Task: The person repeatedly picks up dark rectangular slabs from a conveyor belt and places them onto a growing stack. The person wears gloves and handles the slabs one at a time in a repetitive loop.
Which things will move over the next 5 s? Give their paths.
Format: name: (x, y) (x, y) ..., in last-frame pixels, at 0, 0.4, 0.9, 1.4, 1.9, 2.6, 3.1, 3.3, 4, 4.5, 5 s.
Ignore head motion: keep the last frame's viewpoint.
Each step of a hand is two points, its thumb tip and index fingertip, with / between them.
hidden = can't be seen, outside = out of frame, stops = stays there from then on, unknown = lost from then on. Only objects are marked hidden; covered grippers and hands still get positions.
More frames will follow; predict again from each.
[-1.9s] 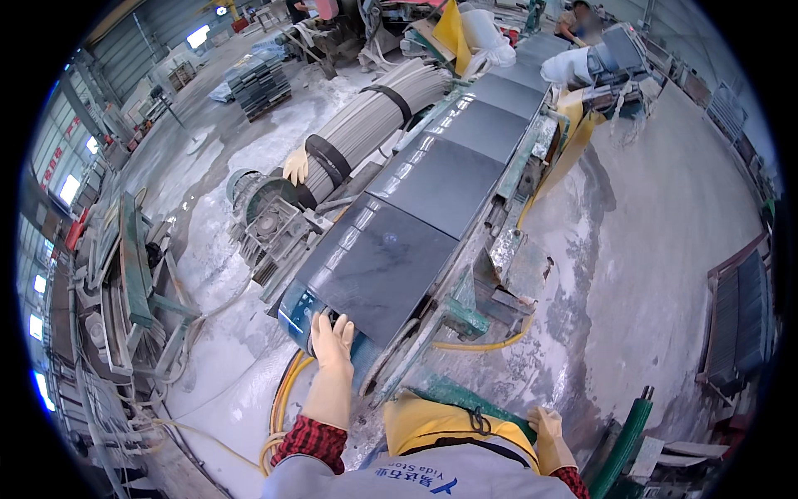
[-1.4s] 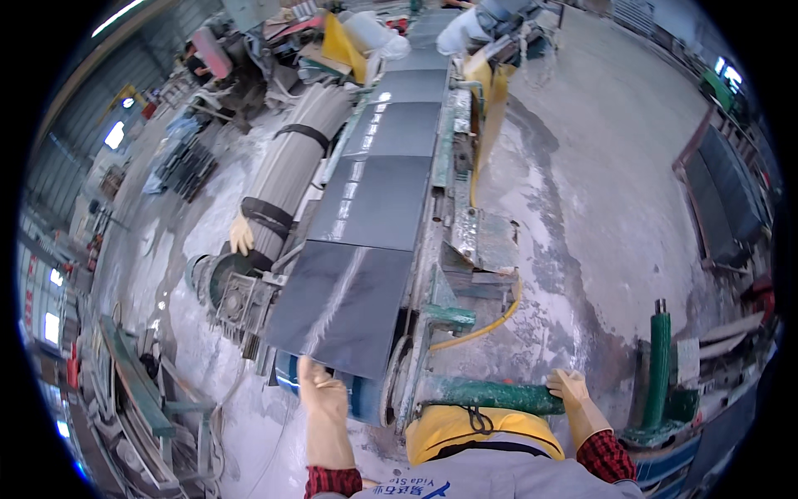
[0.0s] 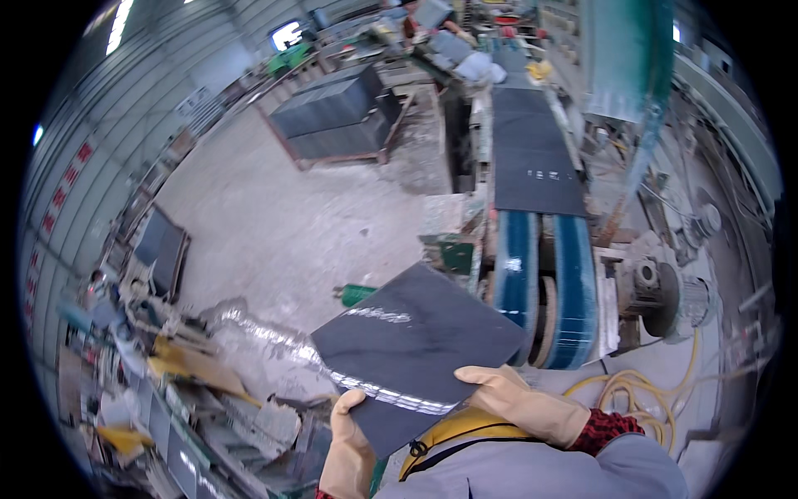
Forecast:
dark gray stone slab: (414, 353) (552, 272) (545, 224) (540, 203) (481, 260) stops
left hand: (362, 396)/(379, 371) (470, 306)/(476, 297) (499, 269)/(504, 265) (502, 254)/(505, 251) (459, 243)/(459, 240) (319, 424)/(318, 420) outside outside (226, 481)/(217, 479) outside outside
right hand: (462, 374)/(449, 375) (543, 347)/(541, 339) (561, 315)/(559, 310) (564, 298)/(564, 293) (581, 278)/(564, 300) (424, 355)/(416, 378) (373, 398)/(370, 409) (331, 428)/(334, 433) (337, 430)/(342, 434) (345, 439)/(352, 443) (355, 414)/(360, 417)

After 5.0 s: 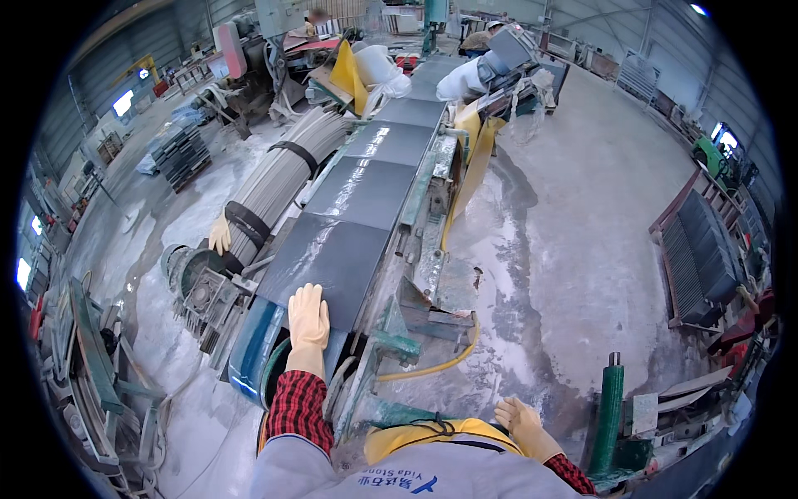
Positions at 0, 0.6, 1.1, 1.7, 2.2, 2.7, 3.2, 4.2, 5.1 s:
left hand: (323, 304)/(318, 288) (326, 309)/(322, 295) (332, 311)/(328, 297) (318, 316)/(313, 301) (312, 320)/(308, 305) (310, 324)/(306, 309) (316, 326)/(313, 312) (312, 339)/(306, 323) (311, 348)/(304, 331)
right hand: (515, 400)/(505, 400) (508, 399)/(500, 401) (494, 405)/(484, 407) (485, 398)/(481, 404) (487, 398)/(488, 404) (481, 395)/(482, 404) (494, 400)/(495, 407) (500, 404)/(496, 403) (501, 404)/(497, 404)

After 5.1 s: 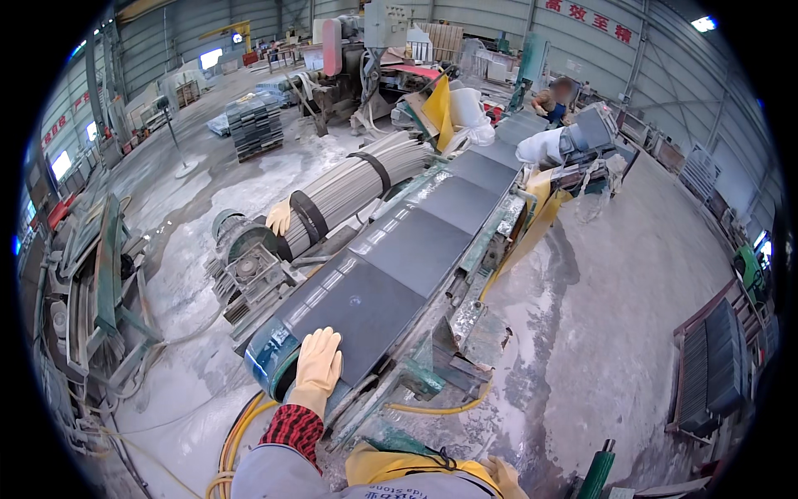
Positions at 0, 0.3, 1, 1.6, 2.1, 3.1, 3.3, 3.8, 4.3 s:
dark gray stone slab: (353, 312) (353, 312) (344, 321) (335, 310) (337, 318) hidden hidden hidden hidden
left hand: (340, 354)/(338, 336) (337, 356)/(336, 339) (306, 357)/(301, 347) (281, 327)/(293, 329) (291, 335)/(309, 320) outside outside outside outside
right hand: (493, 459)/(490, 459) (493, 459)/(490, 459) (494, 460)/(489, 460) (503, 465)/(497, 464) (494, 467)/(487, 464) outside outside outside outside

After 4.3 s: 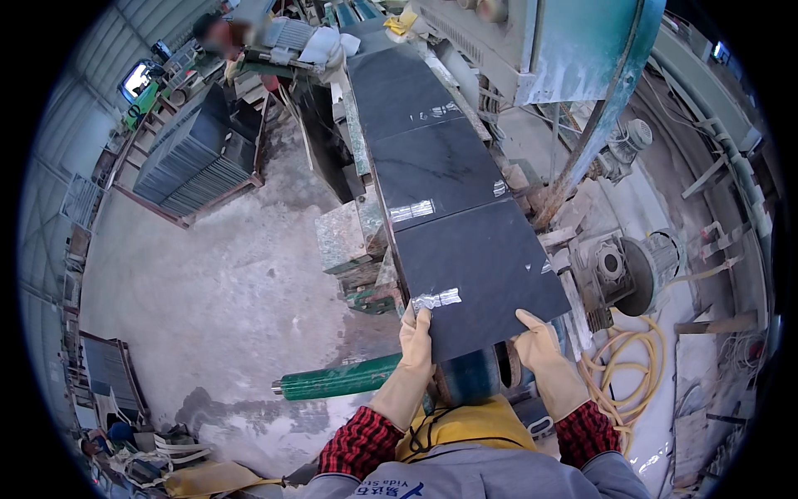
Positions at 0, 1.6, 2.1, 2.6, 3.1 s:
dark gray stone slab: (480, 276) (465, 278) (414, 280) hidden hidden
left hand: (428, 309)/(427, 292) outside outside outside outside
right hand: (518, 314)/(515, 308) (501, 269)/(491, 272) (392, 381)/(388, 388) (366, 457)/(367, 468) (364, 496)/(371, 491)

